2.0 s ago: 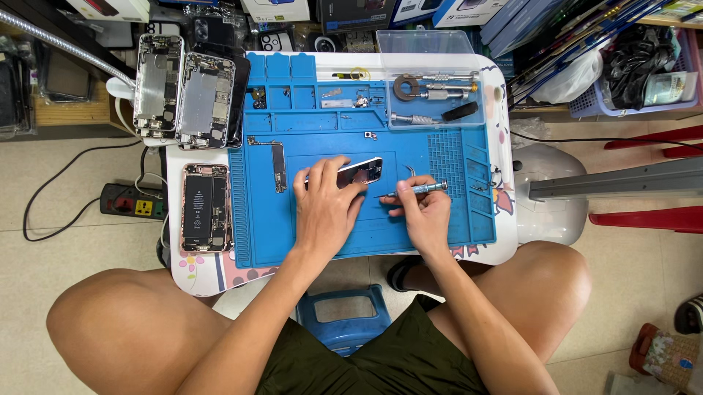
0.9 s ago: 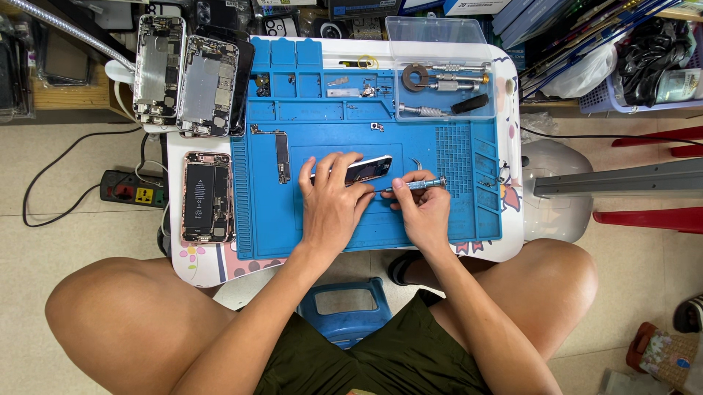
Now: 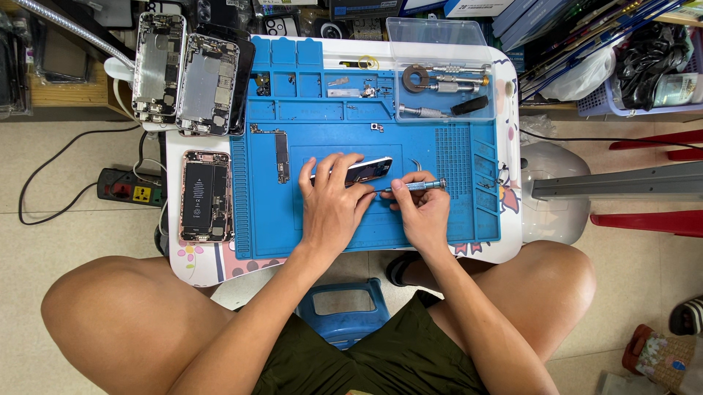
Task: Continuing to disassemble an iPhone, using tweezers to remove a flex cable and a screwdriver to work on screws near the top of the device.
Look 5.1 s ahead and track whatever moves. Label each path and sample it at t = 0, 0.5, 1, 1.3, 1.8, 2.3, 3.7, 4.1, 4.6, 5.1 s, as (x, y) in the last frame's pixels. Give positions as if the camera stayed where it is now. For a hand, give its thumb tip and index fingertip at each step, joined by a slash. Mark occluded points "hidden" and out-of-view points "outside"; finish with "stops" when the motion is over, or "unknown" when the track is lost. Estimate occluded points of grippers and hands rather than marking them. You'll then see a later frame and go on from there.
blue precision screwdriver: (417, 185) (417, 186) (435, 179) (412, 184) (393, 166) (385, 164) (380, 167) (377, 166) (374, 171) hidden
left hand: (370, 193)/(367, 192) (368, 194)/(365, 190) (346, 192)/(348, 192) (346, 191)/(347, 193) (346, 185)/(341, 193) (343, 183)/(339, 192) stops
right hand: (395, 182)/(398, 184) (395, 181)/(398, 185) (434, 173)/(421, 177) (397, 176)/(399, 185) (377, 161)/(382, 171) (370, 159)/(375, 167) (363, 164)/(371, 171) (365, 166)/(366, 159) (361, 163)/(375, 167) (360, 165)/(362, 165)

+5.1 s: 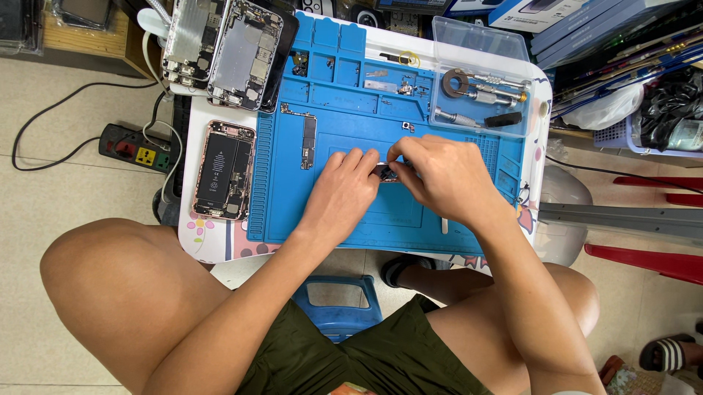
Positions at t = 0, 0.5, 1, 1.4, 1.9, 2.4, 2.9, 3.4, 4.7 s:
left hand: (367, 177)/(364, 185) (365, 176)/(364, 184) (369, 177)/(364, 184) (371, 178)/(366, 183) (367, 180)/(370, 176) (360, 181)/(366, 171) (358, 180)/(375, 153) (356, 170)/(373, 159) (357, 170)/(372, 161)
right hand: (396, 161)/(398, 162) (398, 156)/(395, 157) (400, 158)/(392, 152) (397, 157)/(393, 152) (395, 154)/(391, 151) (403, 139)/(400, 136) (395, 150)/(396, 152) (397, 155)/(396, 155) (395, 164)/(399, 162)

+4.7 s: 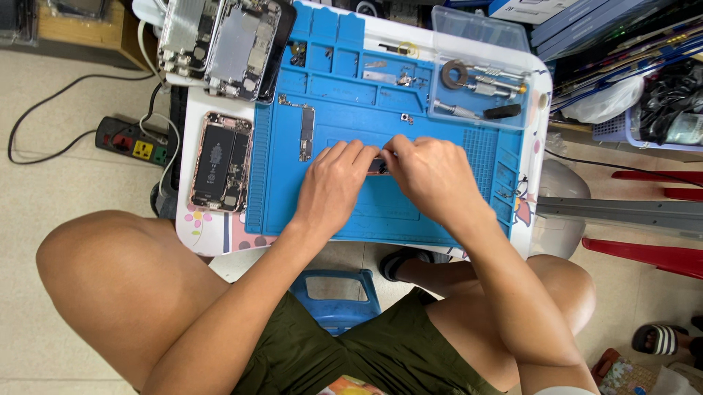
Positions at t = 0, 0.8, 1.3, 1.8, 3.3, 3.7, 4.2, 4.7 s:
blue precision screwdriver: hidden hidden hidden hidden (490, 138) (513, 122) (503, 113) (492, 106)
left hand: (357, 163)/(372, 154) (357, 165)/(372, 156) (357, 167)/(374, 156) (358, 169)/(375, 155) (383, 179)/(380, 159) stops
right hand: (394, 157)/(399, 155) (395, 160)/(393, 153) (398, 163)/(396, 157) (397, 153)/(400, 149) (482, 132)/(499, 132) (509, 119)/(507, 105) (502, 118)/(502, 106) (491, 110)/(489, 98)

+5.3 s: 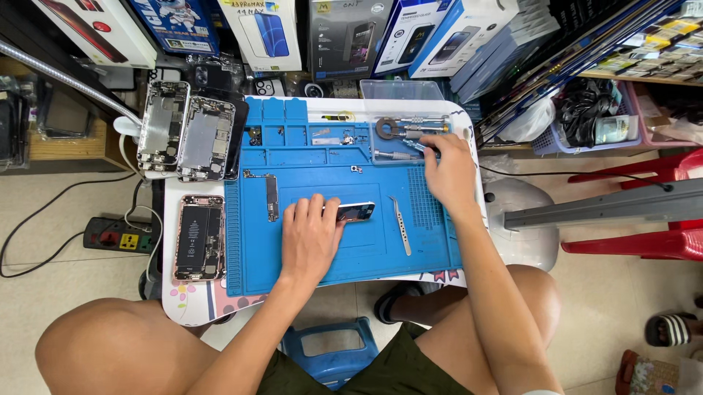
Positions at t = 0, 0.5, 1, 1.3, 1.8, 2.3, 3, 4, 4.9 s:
partly opened iPhone: (346, 213) (345, 215) (357, 216) (360, 221) (361, 224) (360, 223) (360, 224) (360, 225) (353, 217)
curved metal tweezers: (401, 227) (401, 211) (404, 187) (377, 180) (434, 151) (390, 167) (357, 168) (355, 168) (376, 201)
left hand: (341, 223)/(335, 206) (326, 219)/(337, 209) (336, 221)/(357, 209) (340, 224)/(358, 216) (340, 225)/(354, 220) (339, 224)/(354, 218) (340, 222)/(353, 221) (341, 224)/(352, 221) (356, 221)/(353, 192)
right hand: (429, 148)/(422, 141) (399, 212)/(404, 213) (396, 190)/(400, 184) (374, 182)/(369, 168) (426, 150)/(421, 146) (389, 171)/(382, 162) (353, 168)/(353, 160) (352, 166)/(350, 161) (377, 206)/(370, 196)

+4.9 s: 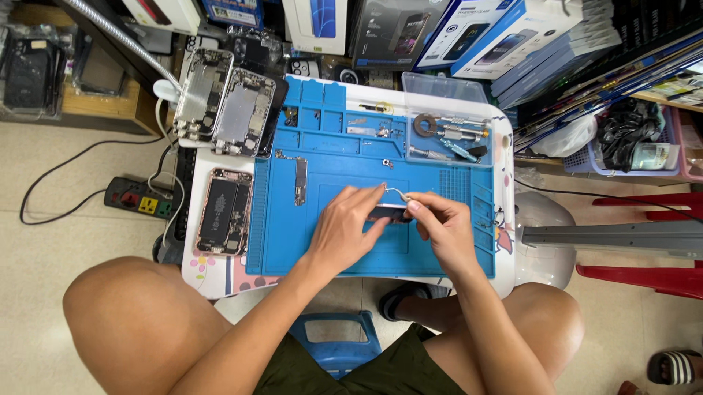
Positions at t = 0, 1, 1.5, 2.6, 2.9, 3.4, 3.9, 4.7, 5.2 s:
partly opened iPhone: (383, 212) (375, 204) (377, 205) (383, 204) (383, 204) (383, 204) (385, 205) (383, 202) (380, 198)
curved metal tweezers: (409, 199) (409, 206) (411, 205) (411, 210) (411, 211) (411, 211) (414, 211) (419, 206) (427, 212)
left hand: (386, 217)/(387, 187) (385, 204)/(382, 199) (381, 202)/(383, 201) (376, 206)/(379, 207) (376, 206)/(379, 207) (378, 207)/(380, 208) (379, 207)/(382, 208) (381, 206)/(384, 200) (362, 202)/(380, 193)
right hand: (410, 204)/(404, 193) (402, 204)/(394, 202) (408, 203)/(400, 202) (419, 212)/(406, 209) (417, 212)/(406, 209) (417, 214)/(409, 210) (420, 213)/(413, 210) (421, 207)/(413, 208) (429, 212)/(417, 206)

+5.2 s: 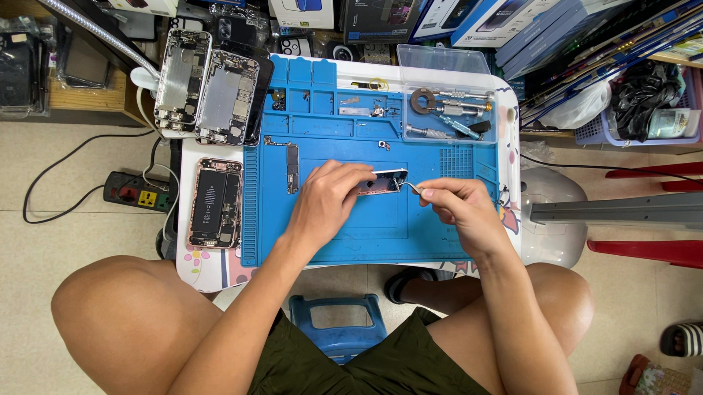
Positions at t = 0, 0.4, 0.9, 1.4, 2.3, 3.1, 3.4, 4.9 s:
curved metal tweezers: (425, 194) (417, 195) (417, 231) (391, 206) (385, 203) (387, 203) (415, 209) (430, 183)
left hand: (356, 187)/(375, 178) (351, 183)/(370, 164) (354, 185)/(372, 166) (355, 185)/(372, 166) (355, 186)/(372, 169) (354, 186)/(372, 170) (353, 187)/(369, 180) (358, 194)/(363, 190)
right hand: (427, 194)/(414, 189) (415, 196)/(406, 192) (436, 232)/(417, 231) (401, 207)/(389, 201) (394, 205)/(382, 198) (389, 205)/(385, 200) (413, 207)/(410, 202) (461, 139)/(469, 127)

